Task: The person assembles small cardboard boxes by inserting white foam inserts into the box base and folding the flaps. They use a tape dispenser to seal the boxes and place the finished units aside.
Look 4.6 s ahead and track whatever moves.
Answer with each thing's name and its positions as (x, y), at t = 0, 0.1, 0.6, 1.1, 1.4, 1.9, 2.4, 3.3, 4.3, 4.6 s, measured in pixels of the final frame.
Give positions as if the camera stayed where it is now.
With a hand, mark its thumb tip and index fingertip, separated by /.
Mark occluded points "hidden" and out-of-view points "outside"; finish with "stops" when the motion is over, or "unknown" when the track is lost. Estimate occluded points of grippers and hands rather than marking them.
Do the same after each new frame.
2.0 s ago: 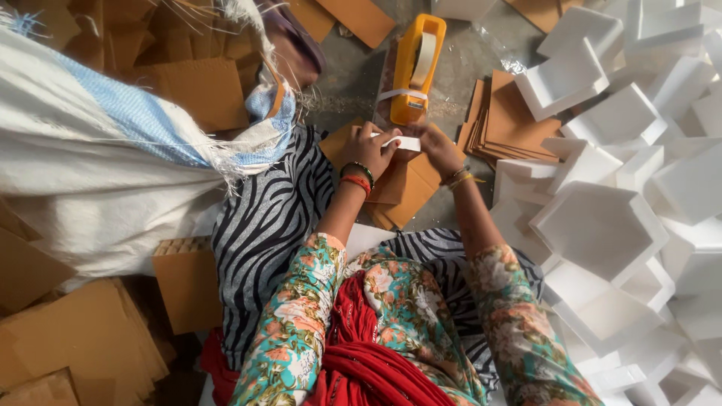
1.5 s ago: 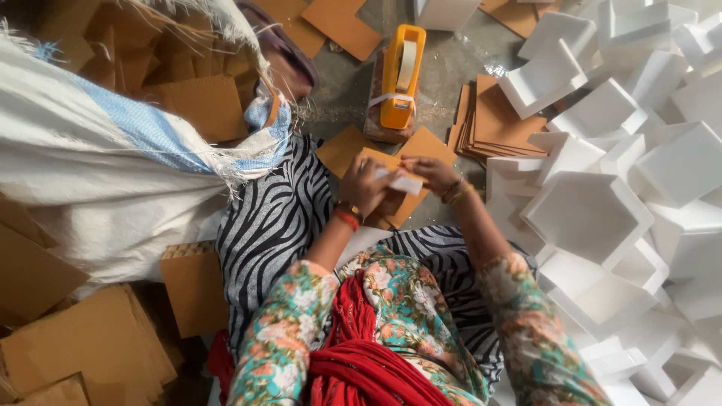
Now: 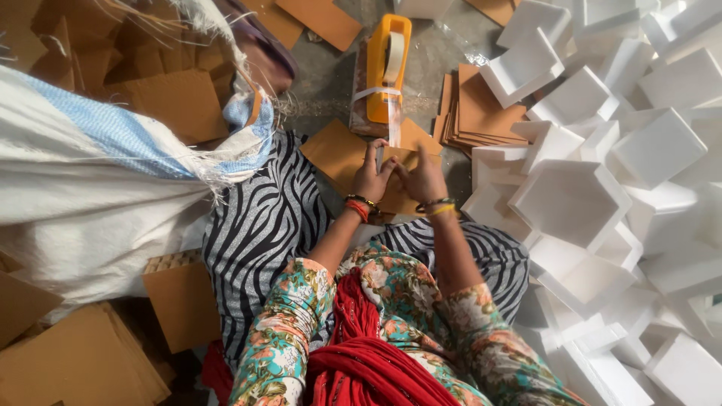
cardboard-covered foam corner unit: (400, 180) (400, 178) (406, 178) (428, 247) (512, 71) hidden hidden hidden hidden hidden
white foam corner insert: (570, 203) (570, 203) (570, 203) (570, 203) (570, 203) (575, 215) (411, 166) (397, 189) (382, 207) (378, 209)
small L-shaped cardboard liner: (487, 108) (487, 108) (487, 108) (487, 108) (487, 108) (487, 108) (487, 108) (487, 108) (400, 162) (400, 172)
left hand: (393, 158)/(383, 144) (394, 158)/(382, 142) (404, 170)/(390, 142) (413, 285)/(436, 232) (367, 194)/(356, 170) (371, 201)/(370, 192) (336, 178)/(336, 169) (380, 186)/(380, 149) (380, 170)/(375, 159) (376, 169)/(372, 156)
right hand: (394, 166)/(417, 148) (400, 150)/(412, 142) (411, 109)/(401, 117) (433, 196)/(413, 191) (525, 155)/(543, 118) (584, 231)/(637, 195) (437, 155)/(430, 134) (416, 153)/(411, 141) (393, 208)/(392, 160) (406, 197)/(395, 170)

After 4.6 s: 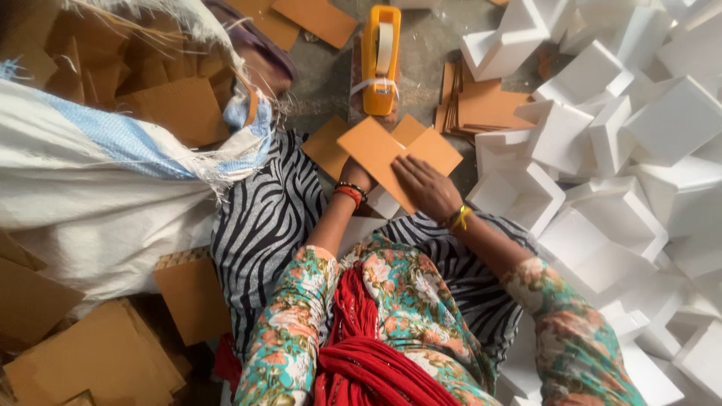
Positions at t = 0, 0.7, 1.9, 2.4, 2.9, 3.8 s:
white foam corner insert: (385, 201) (386, 149) (395, 160) (365, 140) (367, 132) (377, 168)
small L-shaped cardboard liner: (398, 161) (401, 180) (392, 184) (369, 174) (363, 167) (369, 193)
large L-shaped cardboard sheet: (335, 148) (335, 148) (335, 148) (356, 123) (336, 112) (370, 148)
left hand: (381, 161)/(377, 148) (383, 155)/(373, 131) (374, 169)/(370, 136) (368, 142)/(361, 126) (367, 134)/(359, 120) (353, 171)/(373, 156)
right hand: (408, 186)/(394, 160) (401, 205)/(386, 188) (438, 140)/(423, 151) (390, 113)/(388, 118) (390, 137)/(392, 150) (394, 154)/(387, 150)

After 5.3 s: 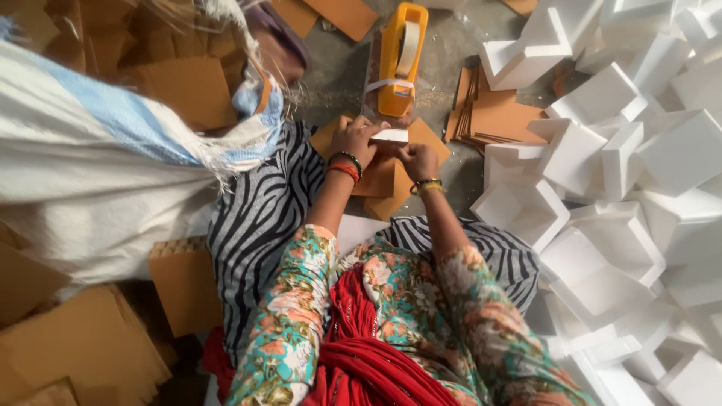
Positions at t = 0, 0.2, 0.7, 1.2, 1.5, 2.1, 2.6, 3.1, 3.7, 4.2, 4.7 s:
white foam corner insert: (387, 136) (389, 133) (395, 165) (360, 128) (375, 133) (381, 128) (379, 131) (385, 129) (400, 192) (369, 151) (375, 143)
small L-shaped cardboard liner: (377, 173) (378, 170) (381, 193) (362, 160) (365, 170) (371, 166) (372, 169) (376, 169) (387, 205) hidden hidden
large L-shaped cardboard sheet: (377, 129) (379, 124) (375, 148) (328, 143) (363, 124) (372, 119) (370, 125) (376, 122) (399, 164) (390, 167) (400, 168)
left hand: (374, 143)/(388, 125) (373, 141)/(389, 122) (371, 156)/(401, 153) (318, 133)/(321, 125) (374, 137)/(375, 119) (380, 130)/(380, 117) (380, 134)/(382, 119) (372, 143)/(381, 114) (393, 186)/(408, 181) (383, 159)/(367, 122) (382, 153)/(378, 131)
right hand: (392, 151)/(399, 157) (394, 153)/(405, 132) (403, 152)/(392, 144) (397, 147)/(404, 129) (394, 149)/(393, 129) (396, 142)/(395, 152) (391, 120)/(389, 109) (392, 112)/(395, 113) (423, 155)/(416, 143) (415, 154)/(413, 141) (410, 103)/(411, 106)

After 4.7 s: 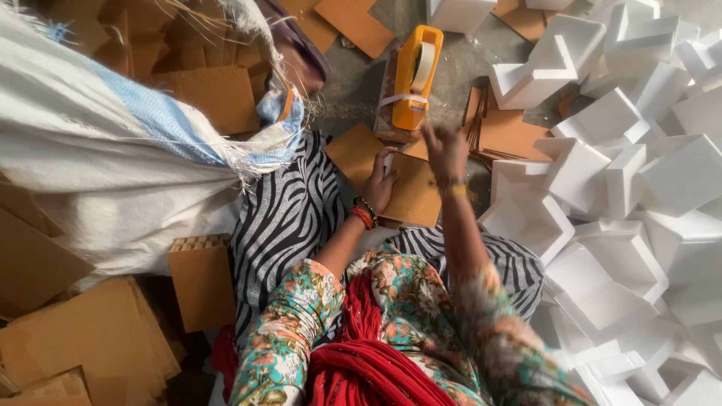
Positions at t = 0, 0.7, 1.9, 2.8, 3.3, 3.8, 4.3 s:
white foam corner insert: (389, 165) (398, 166) (431, 226) hidden hidden hidden hidden
white foam corner insert: (532, 76) (532, 76) (532, 76) (536, 83) (426, 190) (411, 197) (414, 194)
large L-shaped cardboard sheet: (412, 189) (420, 193) (443, 254) hidden hidden hidden hidden
large L-shaped cardboard sheet: (365, 156) (365, 156) (365, 156) (365, 156) (365, 156) (387, 170) (383, 158)
left hand: (395, 174)/(393, 154) (417, 182)/(401, 154) (428, 280)/(445, 235) (391, 210)/(393, 200) (363, 188)/(352, 164) (370, 161)/(349, 149) (393, 193)/(395, 162)
right hand: (425, 130)/(425, 133) (417, 122)/(421, 134) (444, 206)/(433, 189) (522, 111)/(521, 112) (452, 190)/(468, 180) (431, 198)/(449, 193) (476, 134)/(489, 122)

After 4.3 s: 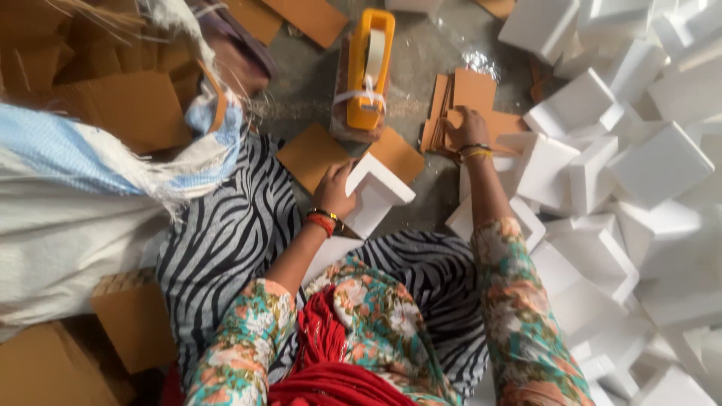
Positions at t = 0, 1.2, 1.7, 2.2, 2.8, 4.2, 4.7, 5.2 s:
white foam corner insert: (375, 192) (367, 194) (360, 171) (364, 154) (381, 176) (337, 146) (345, 137) (355, 136)
small L-shaped cardboard liner: (481, 116) (422, 149) (366, 189) (377, 194) (371, 201) (338, 186) (340, 176) (345, 175)
large L-shaped cardboard sheet: (344, 158) (344, 158) (344, 158) (344, 158) (344, 158) (328, 141) (325, 129) (335, 127)
left hand: (353, 191)/(353, 158) (343, 189)/(347, 161) (339, 188)/(342, 165) (350, 163)/(353, 150) (355, 173)/(373, 140) (344, 154)/(324, 132) (348, 144)/(343, 128) (330, 146)/(352, 129)
right hand: (443, 122)/(457, 108) (409, 193)/(428, 150) (375, 219)/(362, 197) (375, 233)/(355, 210) (364, 226)/(356, 206) (365, 130)/(363, 141) (384, 109)/(381, 123) (355, 155)/(366, 139)

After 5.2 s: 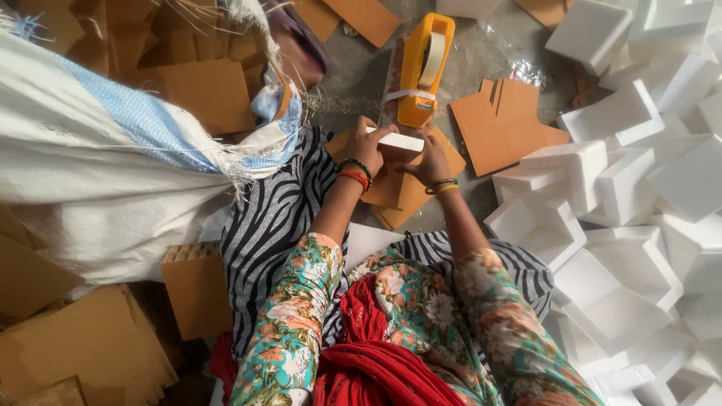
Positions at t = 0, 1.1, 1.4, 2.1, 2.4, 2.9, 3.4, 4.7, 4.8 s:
white foam corner insert: (395, 141) (374, 156) (399, 151) (400, 146) (399, 145) (403, 151) (403, 151) (402, 150) (400, 156)
large L-shaped cardboard sheet: (386, 131) (362, 146) (394, 141) (394, 138) (393, 137) (396, 142) (395, 140) (392, 141) (390, 144)
small brown scrap: hidden hidden hidden hidden hidden (410, 167) (657, 144) (648, 184) (648, 184)
left hand: (373, 150)/(395, 134) (347, 150)/(346, 136) (404, 160)/(408, 140) (402, 156)/(402, 136) (401, 157)/(402, 137) (402, 160)/(407, 141) (404, 162)/(407, 142) (390, 146)/(402, 139) (393, 153)/(404, 145)
right hand: (397, 160)/(407, 144) (416, 166)/(416, 145) (413, 164)/(423, 152) (443, 163)/(445, 168) (426, 164)/(427, 156) (411, 168)/(409, 177) (587, 161)/(575, 151) (407, 122)/(410, 130) (411, 143)/(413, 143)

